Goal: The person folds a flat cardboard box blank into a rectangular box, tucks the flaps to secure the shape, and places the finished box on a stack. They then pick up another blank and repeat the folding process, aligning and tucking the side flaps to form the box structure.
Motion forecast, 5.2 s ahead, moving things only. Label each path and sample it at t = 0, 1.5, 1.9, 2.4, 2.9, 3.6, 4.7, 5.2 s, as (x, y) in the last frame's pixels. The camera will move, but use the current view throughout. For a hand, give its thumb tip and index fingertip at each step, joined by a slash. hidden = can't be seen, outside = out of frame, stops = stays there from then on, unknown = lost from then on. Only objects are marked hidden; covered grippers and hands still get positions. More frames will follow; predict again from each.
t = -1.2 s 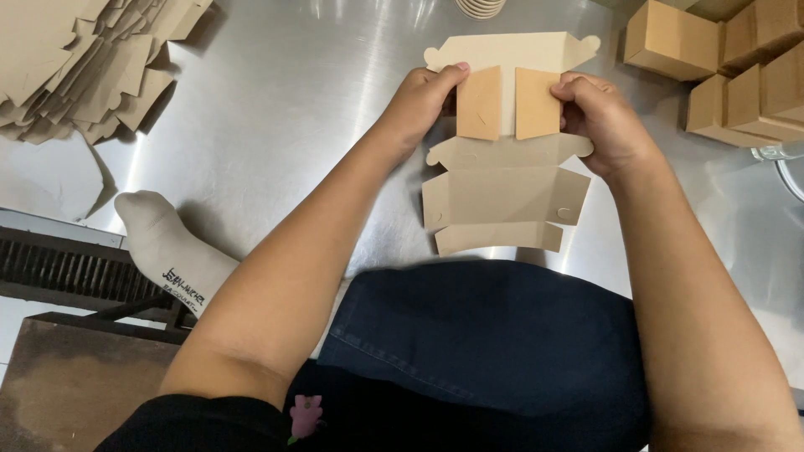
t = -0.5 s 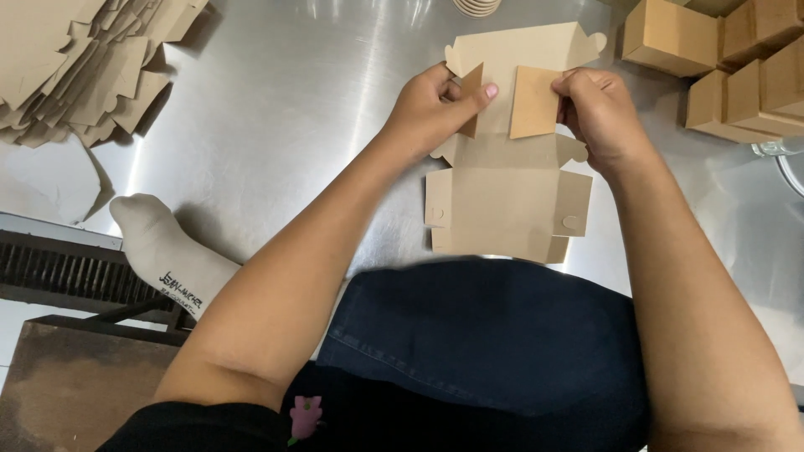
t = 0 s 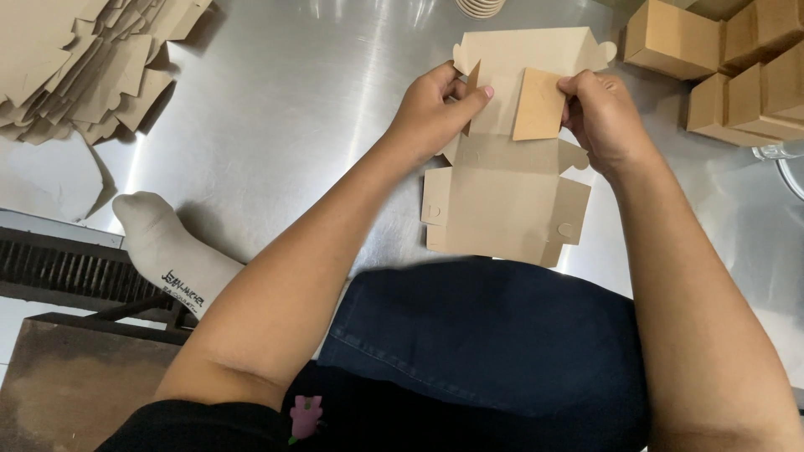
flat cardboard box blank: (509, 148) (508, 131) (506, 133) (500, 134) (497, 130) (509, 112) (500, 62) (508, 56)
left hand: (486, 90)/(471, 100) (449, 78)/(454, 54) (455, 81)/(457, 91) (473, 77)/(483, 121) (482, 78)/(488, 122) (468, 76)/(437, 102) (441, 45)/(450, 34) (445, 50)/(459, 26)
right hand: (565, 85)/(571, 116) (572, 96)/(577, 95) (569, 93)/(563, 85) (561, 93)/(558, 89) (537, 73)/(531, 92) (574, 53)/(595, 100) (543, 76)/(548, 68) (551, 70)/(554, 61)

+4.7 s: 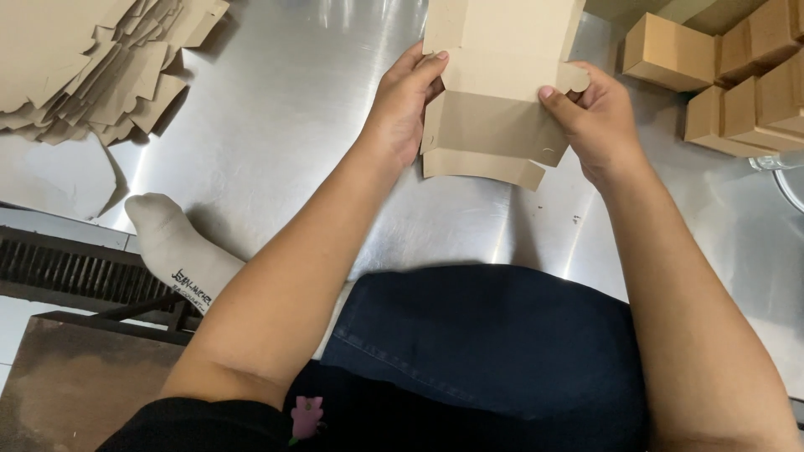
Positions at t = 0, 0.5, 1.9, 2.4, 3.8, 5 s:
left hand: (446, 55)/(455, 46) (450, 60)/(464, 38) (456, 62)/(454, 49) (461, 55)/(468, 81) (461, 75)/(454, 87) (462, 67)/(466, 67)
right hand: (544, 87)/(549, 79) (552, 81)/(555, 72) (551, 80)/(546, 84) (532, 90)/(525, 82) (551, 77)/(544, 76) (545, 83)/(538, 78)

